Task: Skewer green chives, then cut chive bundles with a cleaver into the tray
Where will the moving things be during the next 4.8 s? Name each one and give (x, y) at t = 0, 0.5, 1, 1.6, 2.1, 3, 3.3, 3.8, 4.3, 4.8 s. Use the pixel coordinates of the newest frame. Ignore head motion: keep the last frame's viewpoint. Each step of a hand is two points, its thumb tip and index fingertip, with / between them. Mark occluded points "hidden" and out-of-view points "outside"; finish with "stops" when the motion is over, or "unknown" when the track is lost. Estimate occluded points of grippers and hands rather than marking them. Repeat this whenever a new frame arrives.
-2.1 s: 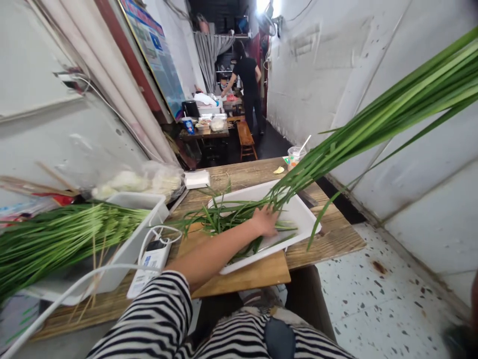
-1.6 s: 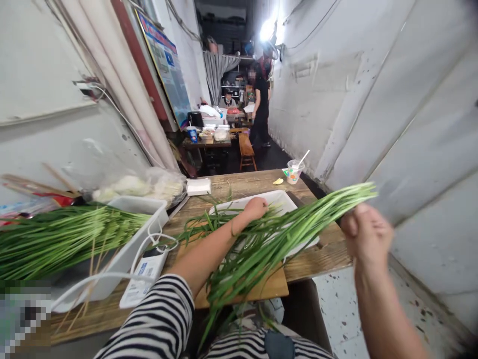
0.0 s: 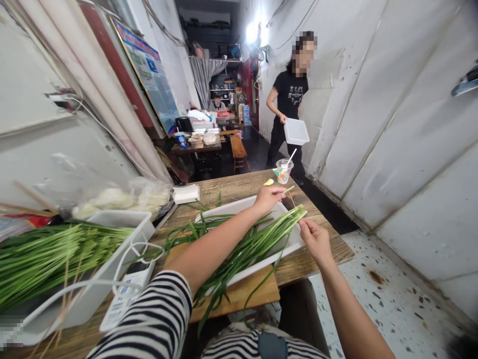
single green chive stalk: (258, 214) (257, 214) (257, 215) (257, 216) (258, 225) hidden hidden hidden hidden hidden
left hand: (285, 196)/(287, 190) (285, 193)/(286, 190) (282, 194)/(285, 190) (282, 196)/(285, 193) (289, 209)/(292, 208) (266, 221)/(267, 223) (270, 211)/(273, 211) (284, 197)/(287, 198) stops

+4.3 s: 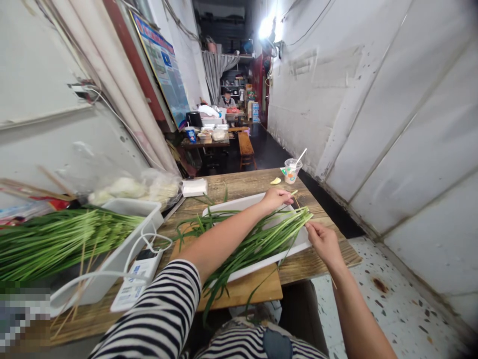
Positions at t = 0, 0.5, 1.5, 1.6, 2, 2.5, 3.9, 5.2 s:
left hand: (291, 196)/(294, 197) (293, 196)/(295, 197) (293, 198)/(295, 195) (293, 198)/(296, 196) (287, 206)/(291, 207) (272, 204)/(270, 204) (290, 200)/(293, 197) (272, 201)/(275, 204)

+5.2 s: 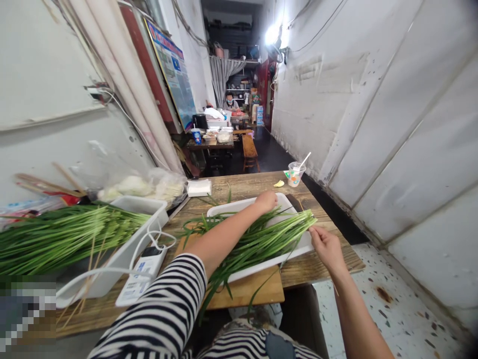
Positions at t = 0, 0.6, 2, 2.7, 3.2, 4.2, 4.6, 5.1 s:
left hand: (276, 204)/(278, 206) (274, 213)/(275, 208) (288, 202)/(294, 199) (289, 202)/(294, 197) (290, 204)/(295, 199) (278, 212)/(277, 216) (292, 201)/(296, 200) (293, 202)/(298, 200)

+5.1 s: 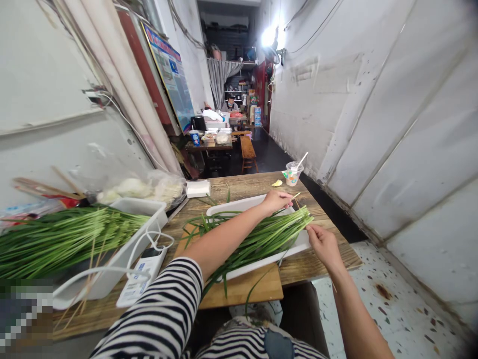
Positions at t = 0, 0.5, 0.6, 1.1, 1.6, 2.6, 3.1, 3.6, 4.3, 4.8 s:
left hand: (291, 200)/(295, 198) (291, 201)/(295, 198) (291, 201)/(295, 199) (293, 206)/(296, 203) (272, 209)/(273, 210) (279, 214)/(276, 213) (272, 213)/(275, 211) (275, 214)/(276, 214) (290, 202)/(291, 203) (291, 199)/(291, 200)

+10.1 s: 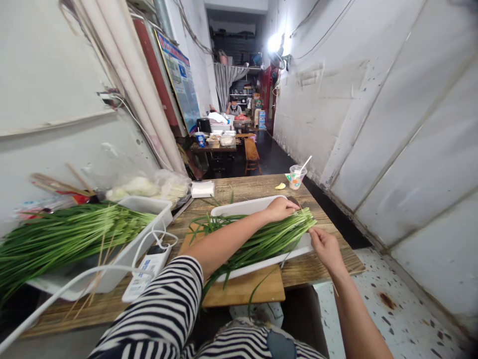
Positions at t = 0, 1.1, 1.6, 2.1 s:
left hand: (296, 210)/(301, 210) (295, 202)/(297, 201) stops

